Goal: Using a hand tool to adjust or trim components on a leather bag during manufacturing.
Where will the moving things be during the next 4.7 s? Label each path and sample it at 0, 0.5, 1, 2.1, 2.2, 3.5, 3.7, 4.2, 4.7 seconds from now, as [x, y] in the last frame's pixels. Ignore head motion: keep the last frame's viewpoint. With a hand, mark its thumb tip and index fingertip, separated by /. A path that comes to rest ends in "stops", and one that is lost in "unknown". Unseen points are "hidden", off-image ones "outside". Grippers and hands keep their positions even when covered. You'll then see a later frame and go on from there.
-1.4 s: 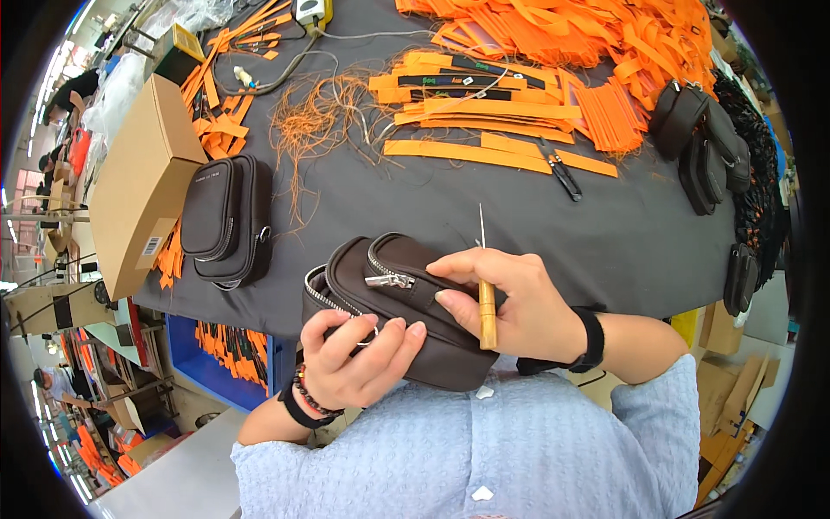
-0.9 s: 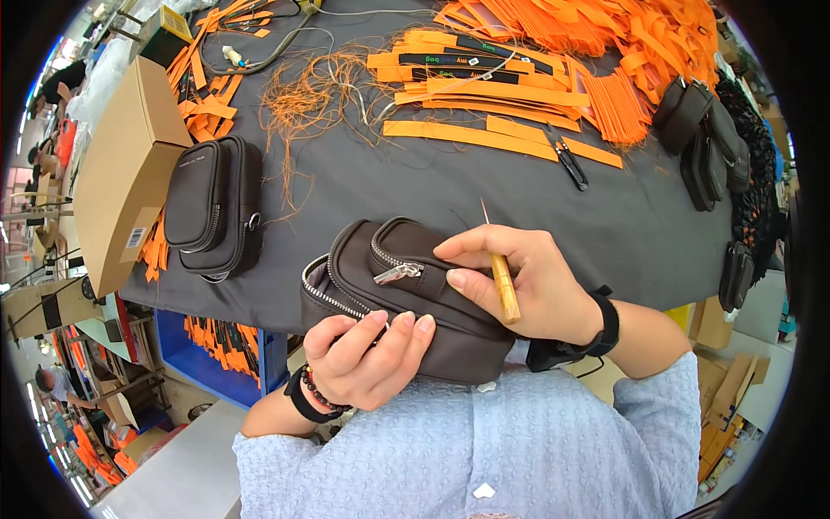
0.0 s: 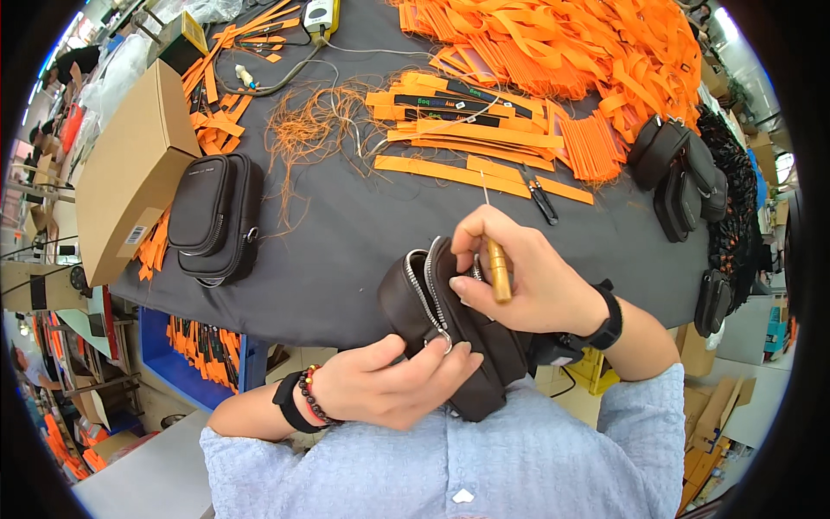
dark brown leather zip bag: [451, 330] [467, 334] [433, 324] [417, 289] [419, 286] [402, 282] [401, 283] [404, 289] [400, 302]
wooden-handled awl: [495, 254] [560, 303] [539, 293] [510, 272] [515, 267] [465, 242] [466, 245] [464, 253] [457, 275]
left hand: [436, 375]/[462, 356] [424, 389]/[457, 390] [375, 298]/[369, 256] [392, 298]/[333, 241] [393, 293]/[333, 240] [414, 320]/[430, 314] [411, 324]/[430, 319] [404, 333]/[426, 326] [417, 345]/[433, 336]
right hand: [459, 291]/[461, 252] [515, 335]/[520, 307] [485, 321]/[492, 284] [455, 282]/[462, 254] [462, 281]/[463, 254] [422, 263]/[424, 234] [421, 264]/[424, 235] [422, 275]/[424, 242] [417, 291]/[425, 261]

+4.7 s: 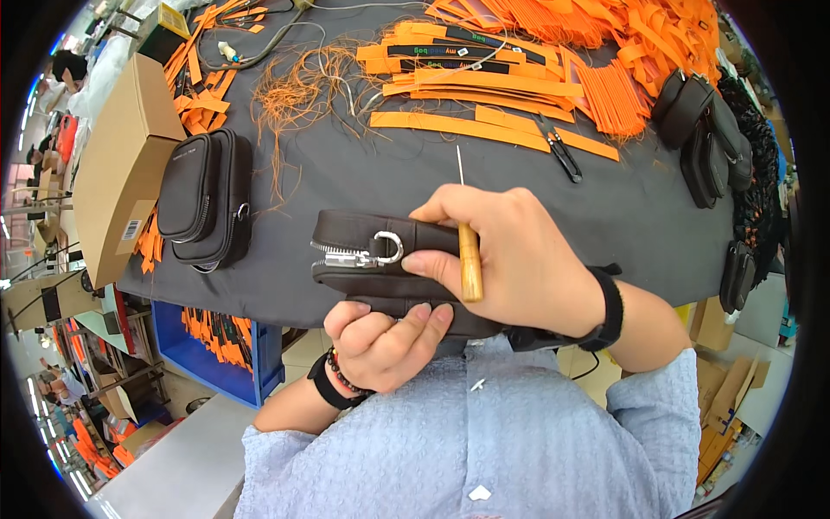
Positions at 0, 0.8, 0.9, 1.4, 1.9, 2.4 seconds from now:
dark brown leather zip bag: [405, 275] [402, 277] [405, 269] [419, 268] [425, 328] [413, 274]
wooden-handled awl: [468, 241] [467, 237] [476, 225] [539, 236] [527, 289] [513, 239]
left hand: [427, 322]/[443, 312] [430, 318]/[446, 315] [431, 317]/[447, 306] [367, 289]/[334, 261] [434, 352]/[436, 294] [423, 281]/[443, 256]
right hand: [422, 262]/[430, 226] [427, 263]/[429, 229] [422, 255]/[433, 222] [487, 276]/[480, 201] [483, 309]/[467, 259] [463, 284]/[479, 175]

